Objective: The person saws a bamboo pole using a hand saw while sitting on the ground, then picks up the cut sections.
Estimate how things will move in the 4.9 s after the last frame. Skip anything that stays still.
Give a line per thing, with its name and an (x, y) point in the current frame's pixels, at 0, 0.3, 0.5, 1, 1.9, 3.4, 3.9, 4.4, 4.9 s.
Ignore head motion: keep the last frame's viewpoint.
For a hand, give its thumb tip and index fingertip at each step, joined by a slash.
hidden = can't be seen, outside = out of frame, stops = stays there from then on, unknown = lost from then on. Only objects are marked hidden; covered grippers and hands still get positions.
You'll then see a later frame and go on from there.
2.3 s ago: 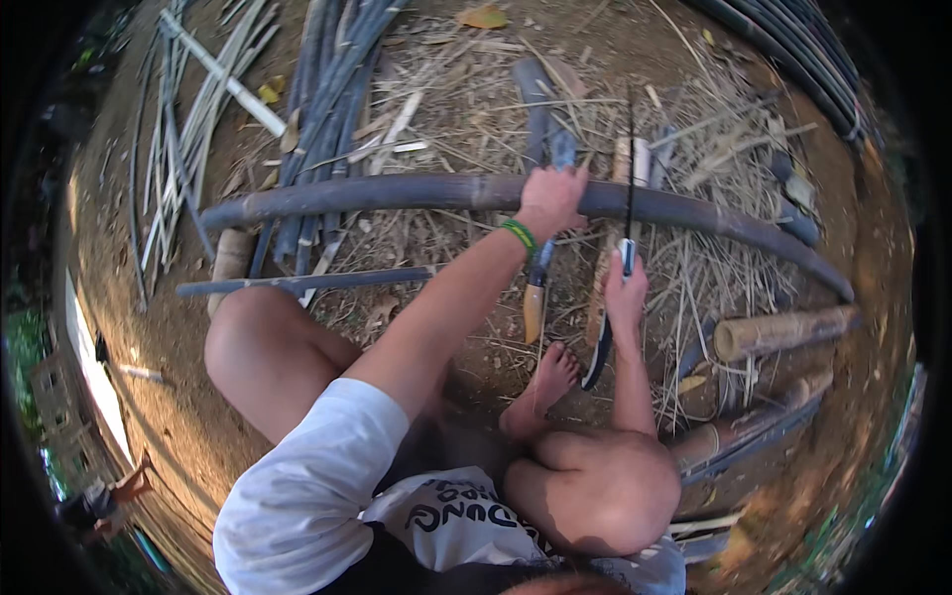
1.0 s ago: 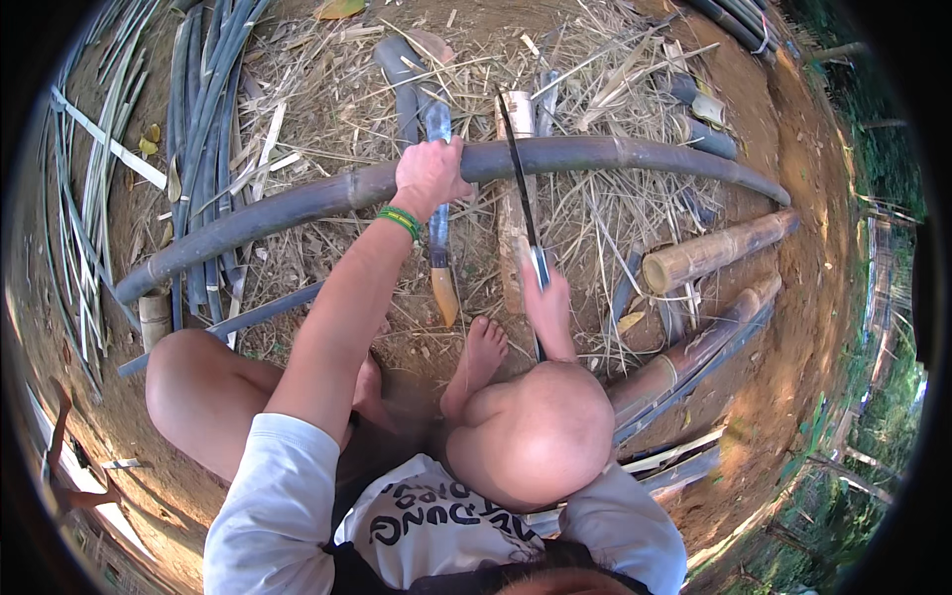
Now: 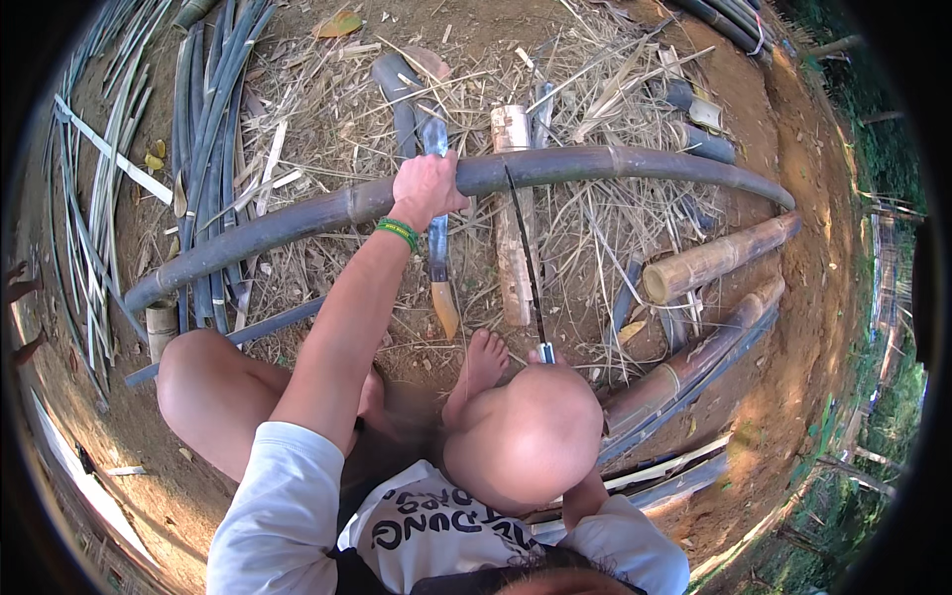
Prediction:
hand saw with blue and white handle: (541, 327) (512, 205) (541, 311) (561, 219) (528, 258) (537, 309) (523, 266) (518, 240) (512, 180)
left hand: (462, 202)/(446, 167) (459, 201)/(441, 163) (464, 201)/(447, 165) (466, 200)/(455, 153) (475, 197)/(460, 162) (476, 196)/(459, 165) (471, 194)/(456, 162) (474, 193)/(454, 166) (481, 192)/(463, 164)
right hand: (527, 347)/(533, 355) (501, 218)/(506, 238) (526, 329)/(530, 339) (545, 236)/(540, 250) (518, 271)/(522, 289) (522, 333)/(528, 346) (511, 282)/(513, 298) (506, 255)/(514, 270) (500, 193)/(509, 209)

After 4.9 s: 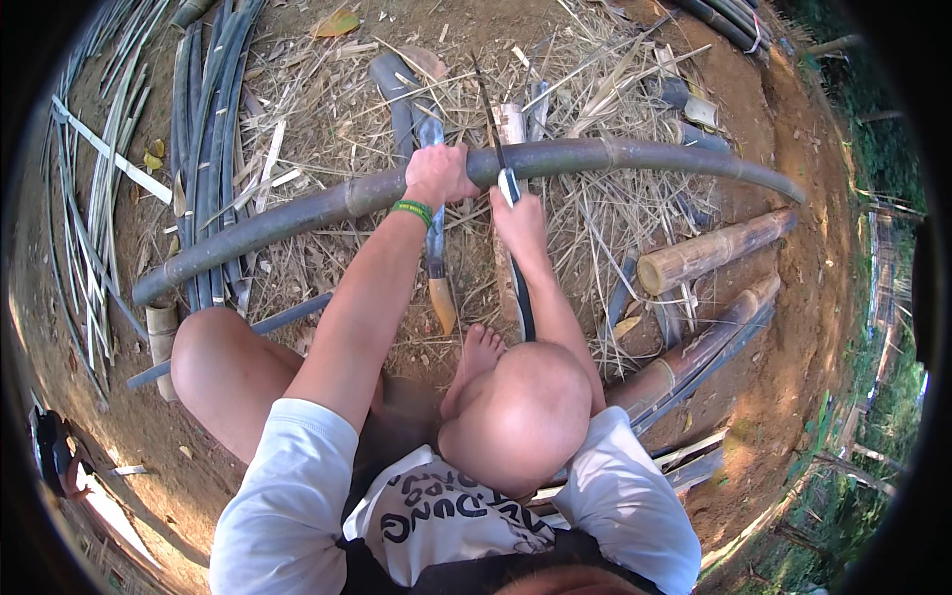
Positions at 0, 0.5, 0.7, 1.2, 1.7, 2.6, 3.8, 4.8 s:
hand saw with blue and white handle: (506, 178) (515, 183) (520, 277) (510, 248) (507, 188) (517, 213) (527, 289) (517, 200)
right hand: (493, 191)/(503, 207) (505, 191)/(515, 212) (506, 301)/(515, 314) (498, 268)/(502, 281) (499, 208)/(505, 223) (508, 232)/(513, 245) (519, 305)/(525, 306) (507, 209)/(513, 231)

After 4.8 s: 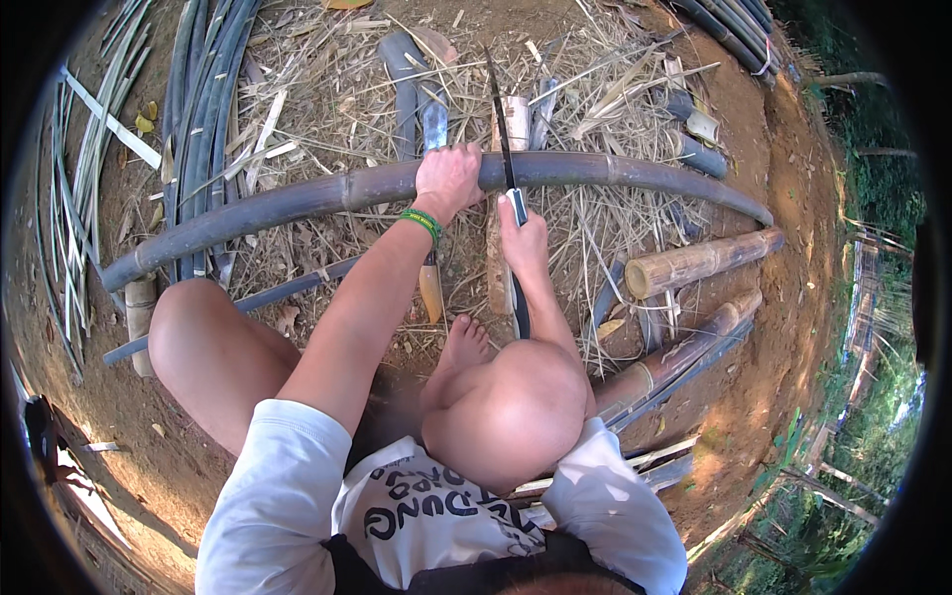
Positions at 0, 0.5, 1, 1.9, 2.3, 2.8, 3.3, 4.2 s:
hand saw with blue and white handle: (513, 193) (510, 192) (510, 194) (525, 271) (511, 207) (503, 214) (543, 212) (520, 295)
left hand: (474, 187)/(464, 160) (475, 190)/(462, 159) (476, 185)/(464, 160) (475, 188)/(464, 160) (471, 189)/(458, 159) (464, 191)/(460, 163) (466, 183)/(457, 151) (468, 220)/(458, 172)
right hand: (502, 202)/(506, 224) (500, 195)/(502, 222) (503, 203)/(506, 230) (511, 279)/(512, 299) (496, 215)/(500, 240) (490, 222)/(493, 241) (521, 231)/(519, 243) (514, 308)/(508, 322)

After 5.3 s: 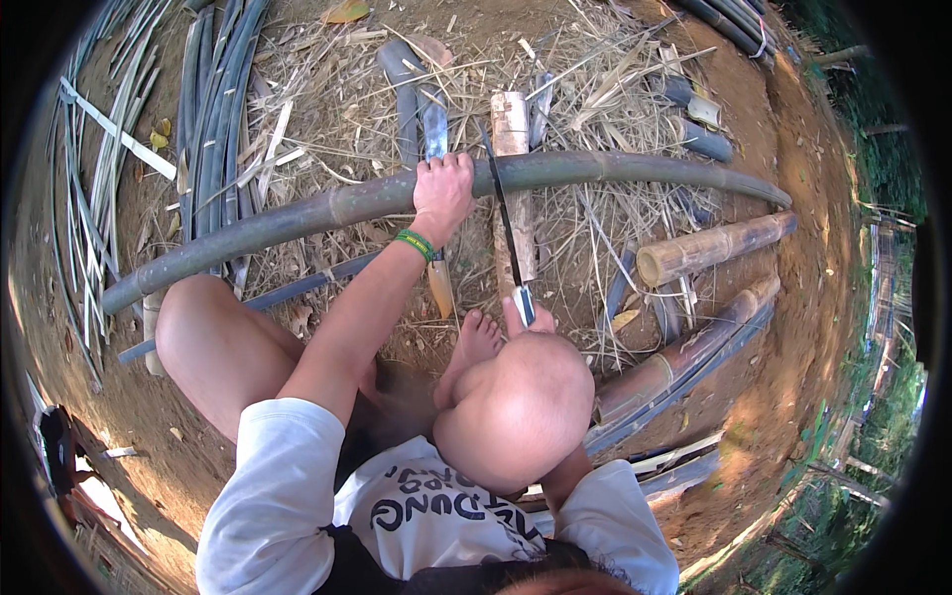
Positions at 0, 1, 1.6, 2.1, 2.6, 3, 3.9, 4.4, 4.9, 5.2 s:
long dark bamboo pole: (479, 177) (495, 158) (487, 155) (490, 155) (492, 155) (497, 156) (495, 155) (498, 151) (490, 149) (502, 148)
hand saw with blue and white handle: (518, 283) (534, 271) (524, 227) (520, 206) (516, 171) (523, 203) (536, 293) (542, 289) (531, 253) (524, 179)
left hand: (466, 195)/(457, 166) (483, 172)/(478, 141) (479, 169)/(473, 144) (478, 172)/(472, 147) (482, 171)/(475, 144) (489, 168)/(479, 146) (481, 170)/(475, 144) (485, 170)/(475, 146) (484, 168)/(472, 144) (493, 166)/(481, 141)
right hand: (501, 304)/(507, 316) (522, 287)/(529, 301) (514, 245)/(522, 265) (508, 227)/(514, 247) (502, 191)/(509, 215) (510, 217)/(516, 239) (521, 305)/(528, 319) (526, 304)/(533, 322) (521, 270)/(529, 289) (514, 202)/(523, 219)

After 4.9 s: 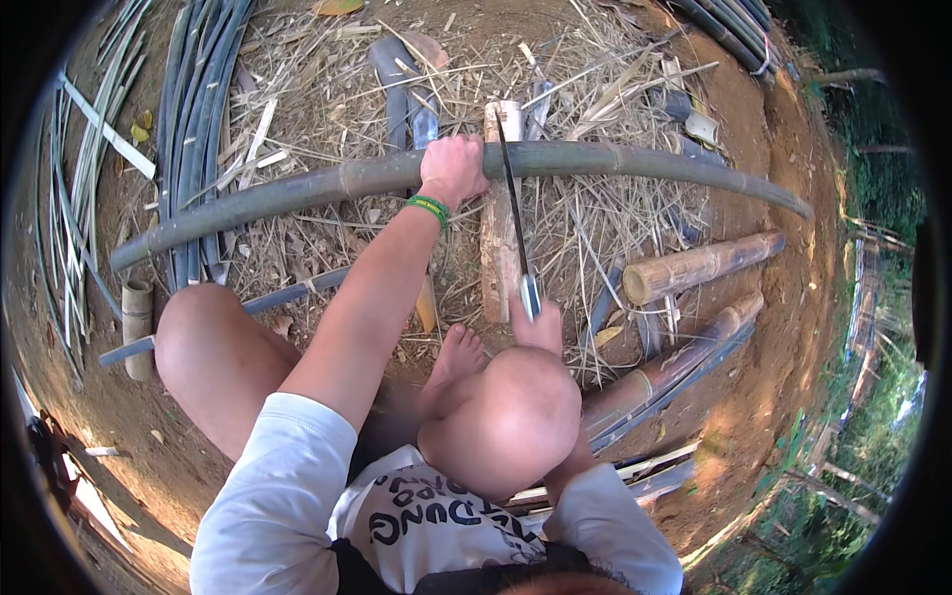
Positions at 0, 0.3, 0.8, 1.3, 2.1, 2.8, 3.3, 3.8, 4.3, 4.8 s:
long dark bamboo pole: (489, 159) (502, 159) (502, 159) (503, 161) (490, 157) (494, 159) (494, 168) (494, 178) (488, 194) (493, 182)
hand saw with blue and white handle: (525, 272) (523, 194) (524, 202) (528, 212) (528, 279) (539, 294) (536, 268) (532, 290) (524, 280) (533, 286)
left hand: (481, 179)/(471, 152) (492, 177)/(480, 150) (487, 175)/(476, 148) (489, 179)/(476, 151) (487, 180)/(473, 154) (486, 179)/(472, 151) (475, 182)/(476, 150) (481, 206)/(464, 164) (473, 217)/(469, 179) (467, 198)/(467, 171)
right hand: (514, 289)/(521, 308) (512, 219)/(519, 236) (509, 224)/(517, 245) (507, 232)/(515, 250) (515, 297)/(521, 314) (521, 313)/(526, 332) (525, 291)/(532, 290) (518, 313)/(528, 307) (516, 299)/(523, 297) (523, 302)/(529, 300)

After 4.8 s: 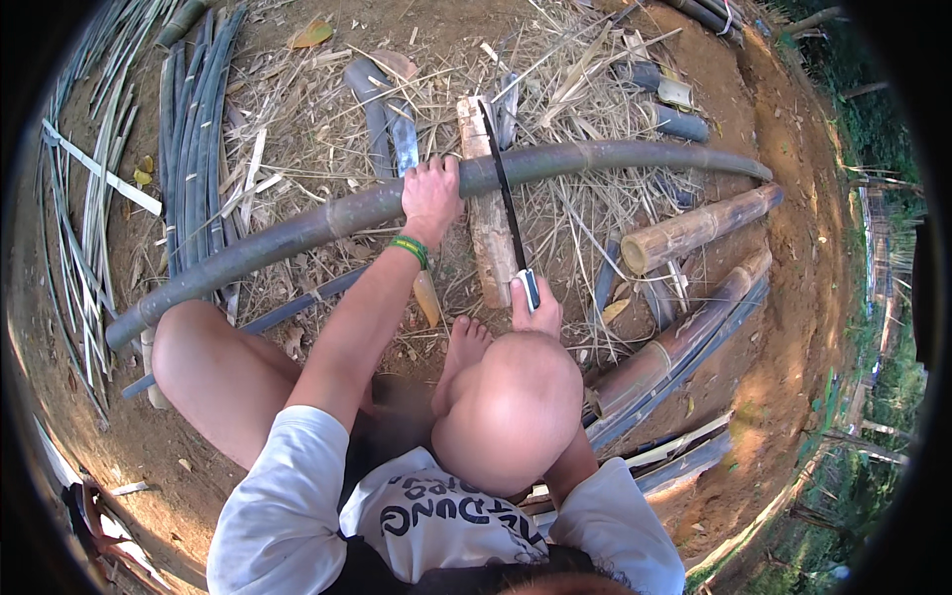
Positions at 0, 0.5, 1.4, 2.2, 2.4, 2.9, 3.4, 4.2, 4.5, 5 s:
long dark bamboo pole: (470, 176) (465, 166) (458, 160) (455, 155) (451, 157) (456, 155) (458, 156) (457, 154) (458, 147) (456, 146)
hand saw with blue and white handle: (522, 265) (516, 278) (506, 251) (495, 216) (500, 242) (506, 245) (509, 241) (507, 259) (482, 162) (500, 202)
left hand: (449, 195)/(445, 169) (449, 182)/(443, 159) (452, 180)/(438, 159) (452, 182)/(437, 156) (456, 183)/(440, 158) (456, 183)/(442, 158) (455, 182)/(440, 160) (440, 165)/(434, 146) (454, 168)/(440, 148) (449, 169)/(436, 150)
right hand: (514, 281)/(521, 280) (507, 292)/(514, 294) (496, 255)/(506, 258) (489, 230)/(496, 234) (497, 247)/(503, 250) (499, 252)/(508, 255) (500, 247)/(509, 249) (497, 264)/(506, 266) (473, 175)/(486, 183) (495, 221)/(508, 227)

